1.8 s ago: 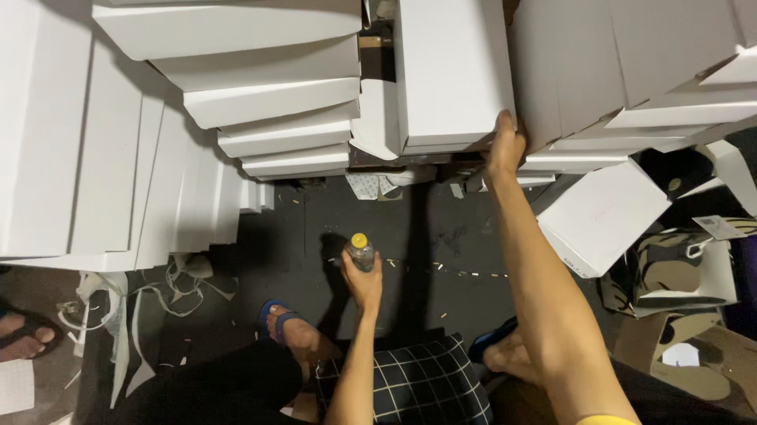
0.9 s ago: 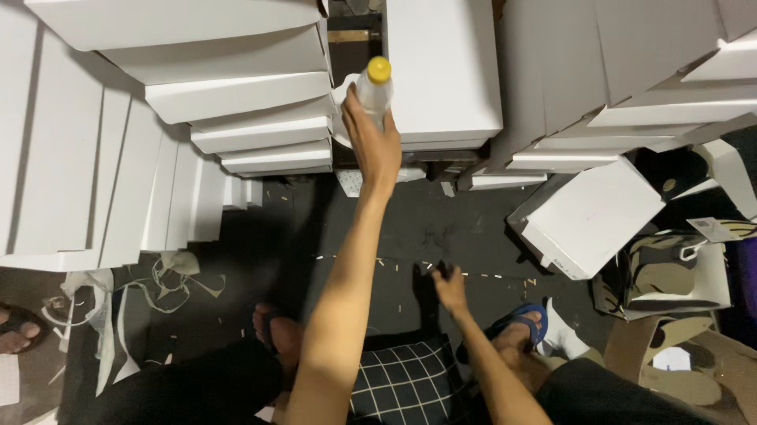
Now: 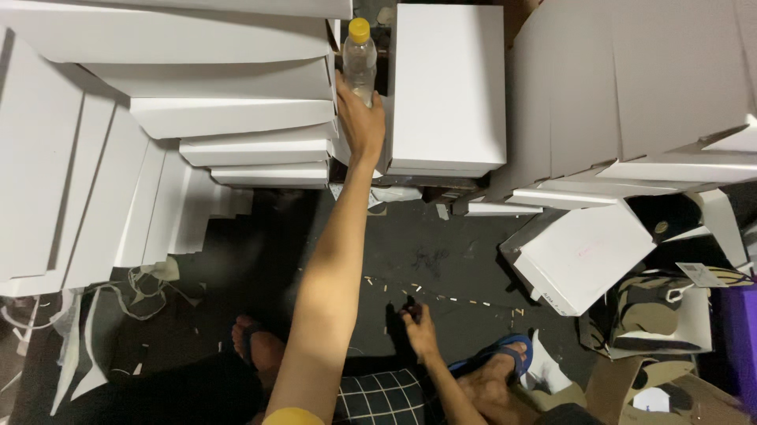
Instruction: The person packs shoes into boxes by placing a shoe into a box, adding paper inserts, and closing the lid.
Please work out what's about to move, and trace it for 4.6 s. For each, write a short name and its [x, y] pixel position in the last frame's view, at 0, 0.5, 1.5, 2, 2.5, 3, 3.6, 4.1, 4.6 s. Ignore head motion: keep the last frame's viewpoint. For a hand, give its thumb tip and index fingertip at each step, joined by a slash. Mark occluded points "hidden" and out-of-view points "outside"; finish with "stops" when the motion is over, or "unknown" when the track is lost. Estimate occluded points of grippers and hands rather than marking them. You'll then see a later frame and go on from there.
clear plastic bottle with yellow cap: [358, 61] [360, 62] hidden hidden hidden [366, 105] hidden hidden hidden
white shoebox with brown interior: hidden hidden hidden hidden [219, 342] [390, 290] [391, 283] [409, 288] [432, 284]
left hand: [379, 92]/[333, 66] [377, 110]/[361, 104] outside [6, 341]/[3, 325] [70, 364]/[66, 356] [332, 278]/[344, 270] [362, 284]/[359, 274] [411, 323]/[384, 286] [382, 335]/[371, 313]

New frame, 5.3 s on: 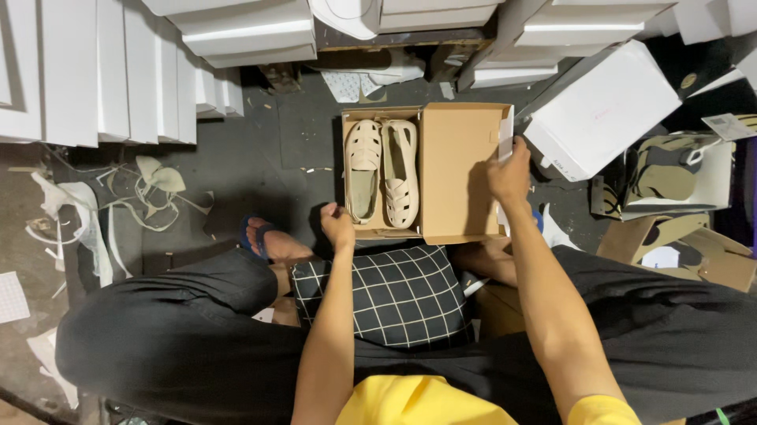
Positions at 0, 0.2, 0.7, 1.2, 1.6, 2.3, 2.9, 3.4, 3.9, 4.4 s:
cream perforated shoe: [401, 174] [401, 174] [401, 174] [395, 165] [411, 176] [439, 180] [441, 184] [402, 180] [385, 179] [302, 189]
cream perforated shoe: [363, 170] [363, 170] [363, 170] [363, 170] [363, 170] [363, 170] [363, 170] [360, 170] [311, 185] [259, 171]
left hand: [343, 206]/[332, 200] [350, 209]/[340, 200] [346, 208]/[343, 200] [368, 217]/[361, 197] [381, 228]/[374, 211] [364, 172]/[366, 132] [384, 206]/[371, 185] [378, 216]/[377, 207] [300, 206]/[306, 203] [283, 219]/[284, 215]
right hand: [498, 164]/[518, 141] [470, 174]/[480, 149] [412, 190]/[423, 167] [389, 204]/[385, 180] [423, 173]/[422, 171] [466, 159]/[455, 169] [434, 178]/[440, 188] [389, 198]/[405, 199] [372, 195]/[386, 199] [286, 210]/[294, 205]

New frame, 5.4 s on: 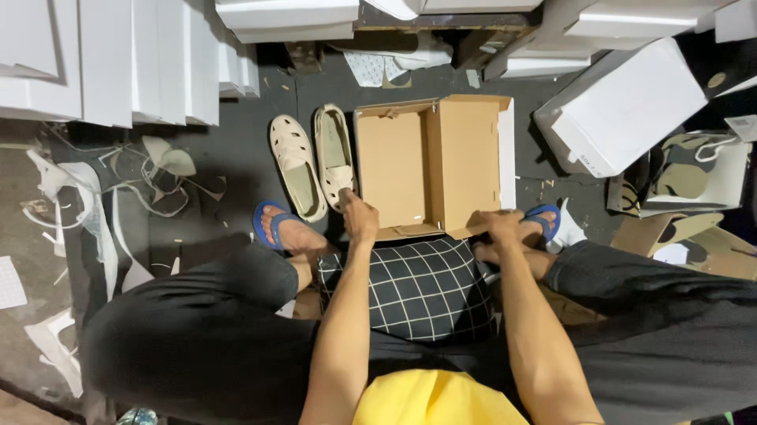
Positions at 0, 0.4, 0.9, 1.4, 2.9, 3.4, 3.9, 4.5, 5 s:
white shoebox with brown interior: [435, 169] [458, 163] [459, 166] [413, 134] [412, 144] stops
cream perforated shoe: [336, 157] [336, 157] [339, 171] [308, 137] [386, 189] stops
left hand: [367, 207]/[352, 192] [387, 193]/[380, 201] [352, 185]/[340, 174] [313, 182]/[315, 170] [394, 203]/[377, 206] [401, 182]/[359, 179] [398, 176]/[360, 163] [407, 62]/[387, 29] outside
right hand: [476, 213]/[511, 213] [513, 198]/[547, 194] [386, 228]/[385, 199] [383, 228]/[371, 216] outside [371, 3]/outside outside [381, 3]/outside [375, 12]/outside

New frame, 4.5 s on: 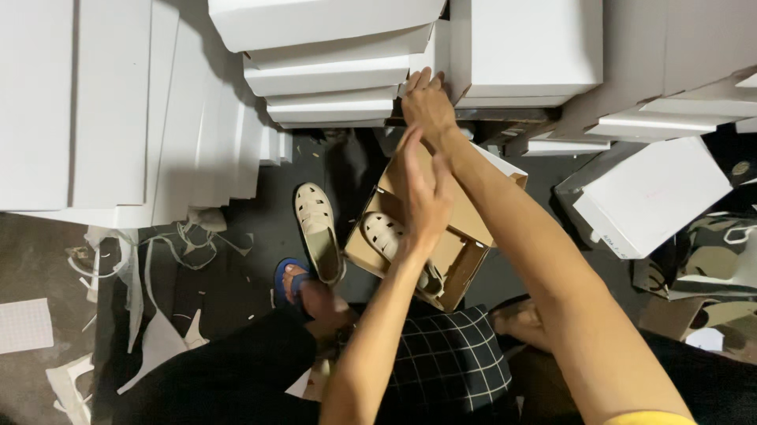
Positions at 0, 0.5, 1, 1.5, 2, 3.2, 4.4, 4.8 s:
white paper shoe insert: hidden hidden hidden hidden [430, 57] [426, 73] [434, 280] [437, 285]
left hand: [438, 164]/[421, 137] [437, 19]/[423, 36] outside [448, 18]/[431, 28] [418, 228]/[400, 213] [411, 264]/[407, 242] [451, 323]/[441, 299] [458, 333]/[440, 302]
right hand: [414, 99]/[413, 71] [407, 105]/[395, 80] [414, 124]/[410, 95] [404, 104]/[403, 98] [420, 89]/[428, 64] [425, 125]/[410, 107] [459, 367]/[451, 330] [453, 369]/[447, 331]

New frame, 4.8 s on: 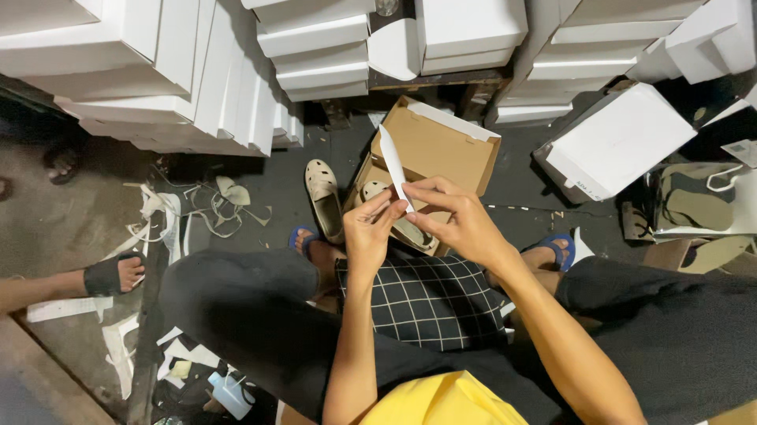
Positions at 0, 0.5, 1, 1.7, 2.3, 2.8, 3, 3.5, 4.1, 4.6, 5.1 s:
white paper shoe insert: [394, 165] [388, 165] [401, 172] [404, 188] [403, 196] [411, 203] [409, 205] [416, 194] [412, 213] [412, 216] [407, 219]
left hand: [416, 207]/[403, 190] [413, 203]/[407, 190] [380, 205]/[354, 175] [413, 232]/[368, 172] [403, 223]/[381, 179] [417, 228]/[395, 186] [410, 225]/[385, 188] [403, 229]/[388, 196] [411, 218]/[398, 212] [405, 227]/[384, 208] [402, 215]/[381, 198]
right hand: [410, 227]/[402, 196] [411, 217]/[398, 194] [439, 196]/[445, 172] [413, 227]/[431, 170] [418, 227]/[417, 180] [434, 226]/[434, 187] [430, 225]/[431, 193] [430, 213]/[440, 184] [430, 232]/[428, 203] [424, 220]/[428, 201] [413, 240]/[416, 216]

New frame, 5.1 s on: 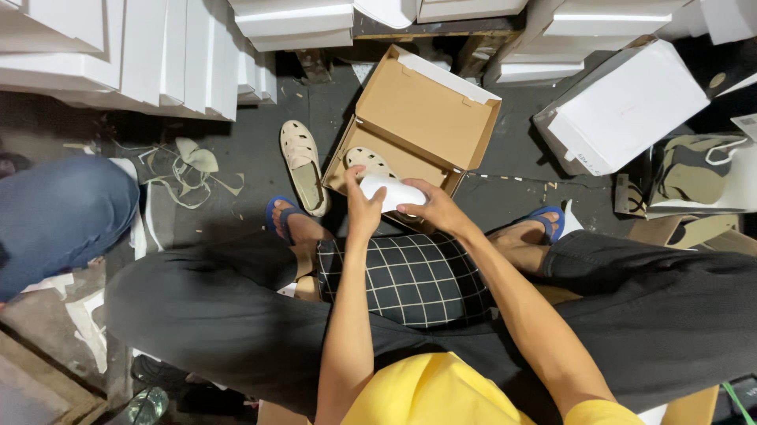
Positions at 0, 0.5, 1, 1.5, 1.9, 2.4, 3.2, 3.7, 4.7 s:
cream perforated shoe: [378, 176] [378, 176] [378, 176] [378, 176] [378, 176] [378, 176] [376, 136] [368, 122] [413, 144]
white paper shoe insert: [392, 194] [395, 183] [398, 180] [403, 185] [393, 179] [408, 189] [378, 183] [379, 179] hidden
left hand: [386, 190]/[363, 169] [383, 195]/[364, 172] [385, 192]/[371, 174] [397, 199]/[394, 183] [393, 203]/[372, 188] [421, 228]/[405, 201] [379, 195]/[373, 177] [382, 193]/[362, 176] [393, 189]/[372, 165]
right hand: [397, 218]/[402, 189] [411, 200]/[419, 175] [405, 201]/[414, 174] [412, 200]/[423, 181] [407, 211]/[412, 178] [399, 201]/[415, 188] [380, 199]/[387, 177] [387, 196]/[395, 182] [412, 178]/[411, 174]

